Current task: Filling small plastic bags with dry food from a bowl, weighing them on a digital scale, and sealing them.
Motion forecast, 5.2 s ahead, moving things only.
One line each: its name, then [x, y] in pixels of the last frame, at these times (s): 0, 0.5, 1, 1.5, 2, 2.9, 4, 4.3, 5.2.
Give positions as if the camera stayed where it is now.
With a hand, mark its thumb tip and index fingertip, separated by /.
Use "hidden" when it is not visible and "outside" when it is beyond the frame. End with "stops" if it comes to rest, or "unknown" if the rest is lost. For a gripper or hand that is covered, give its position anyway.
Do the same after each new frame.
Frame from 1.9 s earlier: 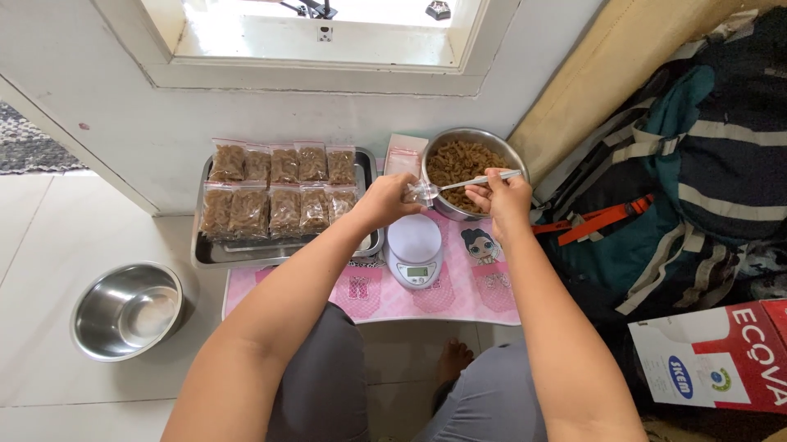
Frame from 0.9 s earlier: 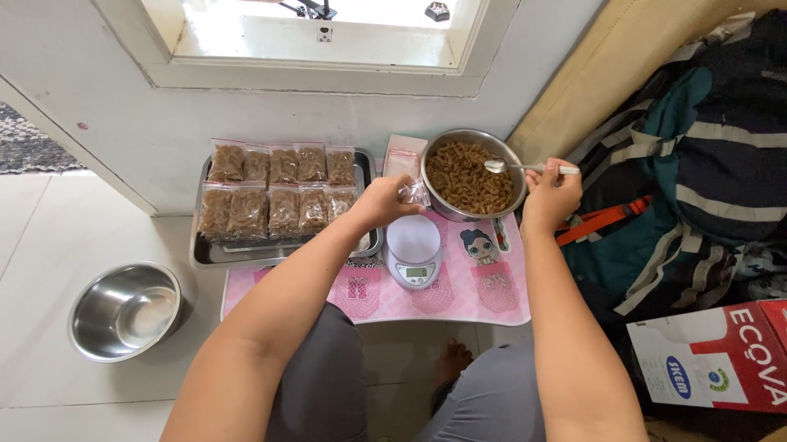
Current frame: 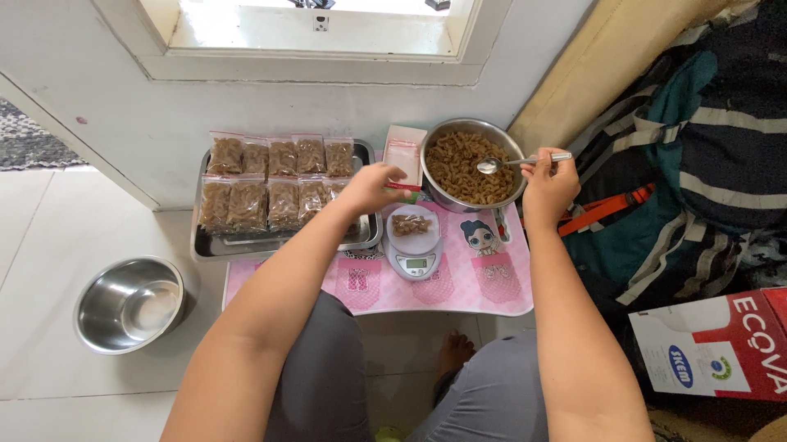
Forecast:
metal spoon: [519, 162] [519, 161] [491, 181] [499, 183] stops
small zip bag of dry food: [411, 223] [411, 223] [411, 223] [423, 225] [423, 211] [408, 159] [412, 150] [410, 151] [419, 153]
left hand: [408, 196]/[404, 179] [404, 190]/[402, 176] [405, 193]/[405, 179] [430, 247]/[427, 205] [436, 211]/[438, 202] [415, 147]/[403, 130] [411, 141]/[390, 131] [411, 137]/[389, 127] [421, 144]/[422, 130]
right hand: [547, 152]/[540, 153] [546, 150]/[540, 153] [493, 175]/[488, 178] [496, 179]/[502, 170] [506, 165]/[505, 161] [419, 159]/[416, 157] [419, 142]/[420, 141] [416, 144]/[419, 143] [423, 141]/[428, 141]

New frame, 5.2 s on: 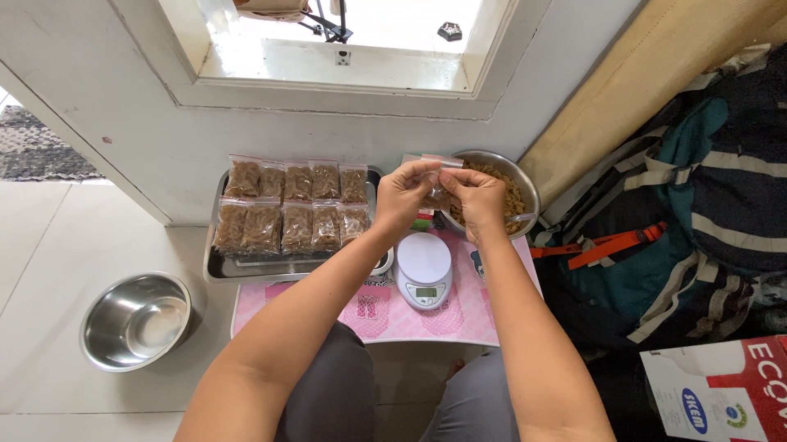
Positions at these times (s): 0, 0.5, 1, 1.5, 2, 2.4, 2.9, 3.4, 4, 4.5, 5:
left hand: [440, 176]/[441, 163] [436, 175]/[439, 162] [435, 171]/[416, 143] [437, 164]/[434, 168] [435, 162]/[434, 170] [432, 161]/[433, 169] [424, 159]/[426, 163] [429, 163]/[431, 165] [435, 161]/[438, 163] [437, 160]/[440, 164] [430, 162]/[437, 162]
right hand: [441, 173]/[445, 173] [438, 170]/[440, 170] [438, 168]/[441, 168] [434, 171]/[438, 171] [434, 172]/[438, 171] [430, 173]/[436, 172] [436, 167]/[436, 170] [435, 164]/[438, 168] [448, 161]/[450, 166] [463, 155]/[460, 157] [463, 156]/[461, 155]

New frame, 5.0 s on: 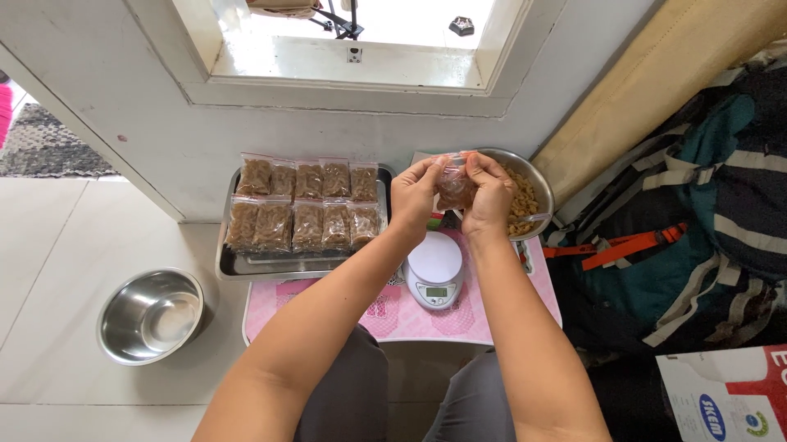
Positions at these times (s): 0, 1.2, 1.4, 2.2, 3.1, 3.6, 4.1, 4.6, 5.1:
small zip bag of dry food: [454, 183] [439, 241] [438, 249] [438, 251] [438, 251] [438, 251] [439, 251] [441, 209] [429, 175]
left hand: [440, 160]/[446, 160] [443, 232]/[440, 223] [436, 241]/[434, 231] [416, 223]/[415, 215] [421, 233]/[418, 221] [421, 233]/[417, 220] [430, 236]/[427, 231] [426, 194]/[428, 192] [434, 182]/[431, 176]
right hand: [473, 154]/[471, 153] [446, 233]/[446, 227] [442, 241]/[440, 238] [478, 259]/[481, 251] [474, 259]/[482, 247] [474, 261]/[481, 249] [454, 264]/[455, 252] [429, 233]/[435, 228] [426, 194]/[429, 190]

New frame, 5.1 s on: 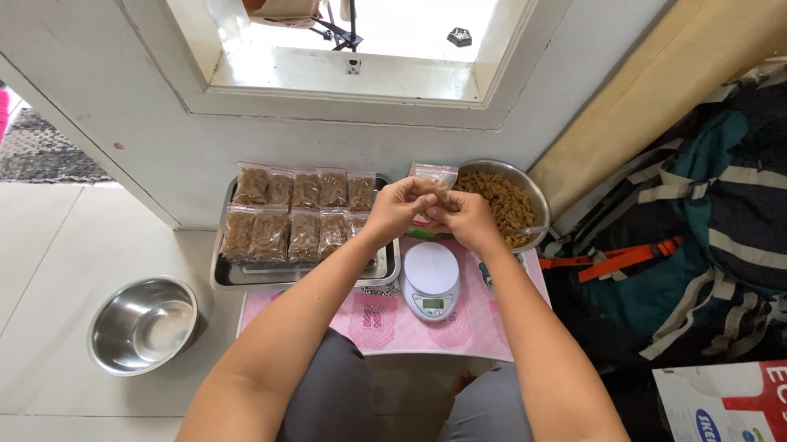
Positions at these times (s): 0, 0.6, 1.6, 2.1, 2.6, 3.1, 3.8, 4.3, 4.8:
small zip bag of dry food: [432, 190] [426, 182] [431, 188] [421, 179] [423, 177] [428, 179] [423, 177] [397, 182] [340, 182]
left hand: [436, 197]/[433, 191] [423, 174]/[422, 174] [426, 173]/[430, 178] [415, 169]/[417, 170] [424, 188]/[411, 162] [428, 194]/[415, 162] [421, 181]/[418, 172] [393, 173]/[393, 175] [342, 174]/[341, 180]
right hand: [428, 209]/[431, 205] [427, 183]/[430, 183] [436, 171]/[437, 181] [422, 186]/[427, 185] [425, 193]/[428, 188] [425, 196]/[433, 187] [421, 187]/[427, 183] [405, 177]/[408, 177] [349, 181]/[353, 178]

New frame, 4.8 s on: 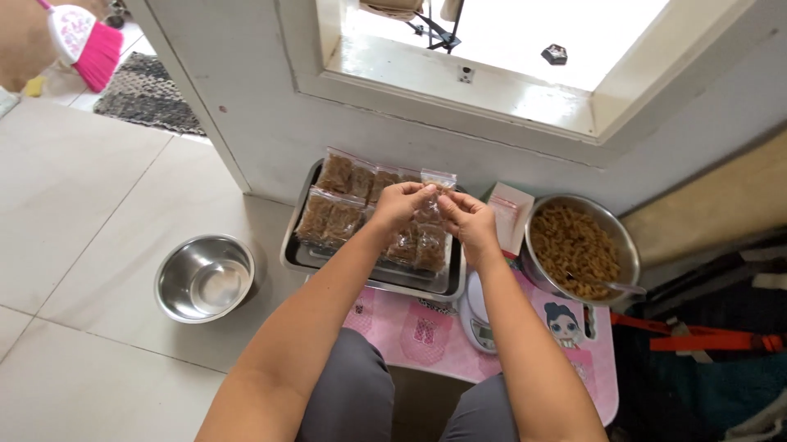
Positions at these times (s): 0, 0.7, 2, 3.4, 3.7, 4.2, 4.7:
small zip bag of dry food: [434, 196] [342, 170] [349, 170] [350, 179] stops
empty clear zip bag: hidden hidden [503, 213] [594, 233] [573, 228] stops
left hand: [434, 188]/[431, 192] [364, 173]/[352, 161] [382, 171]/[378, 153] [601, 239]/[588, 234] [588, 239]/[580, 238] [573, 238]/[569, 241] [578, 237]/[566, 241]
right hand: [441, 197]/[444, 194] [443, 200]/[444, 196] [501, 224]/[498, 218] [604, 255]/[609, 246] [584, 250]/[587, 242] [593, 242]/[589, 237] [599, 242]/[589, 231]

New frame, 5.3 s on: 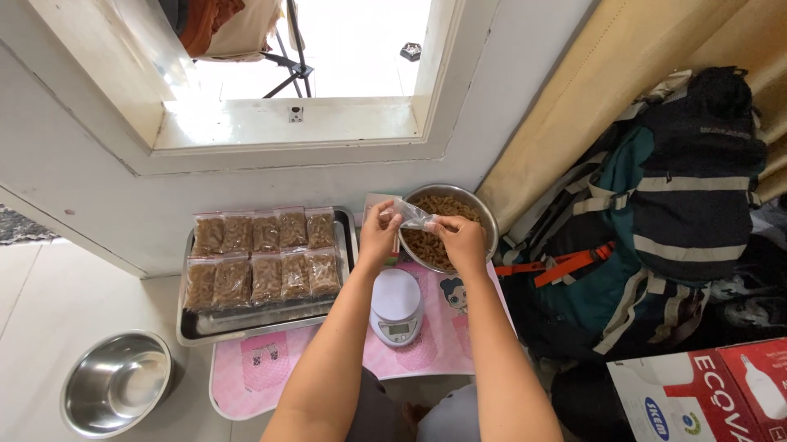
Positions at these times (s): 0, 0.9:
left hand: [399, 216]/[393, 203] [431, 240]/[435, 213]

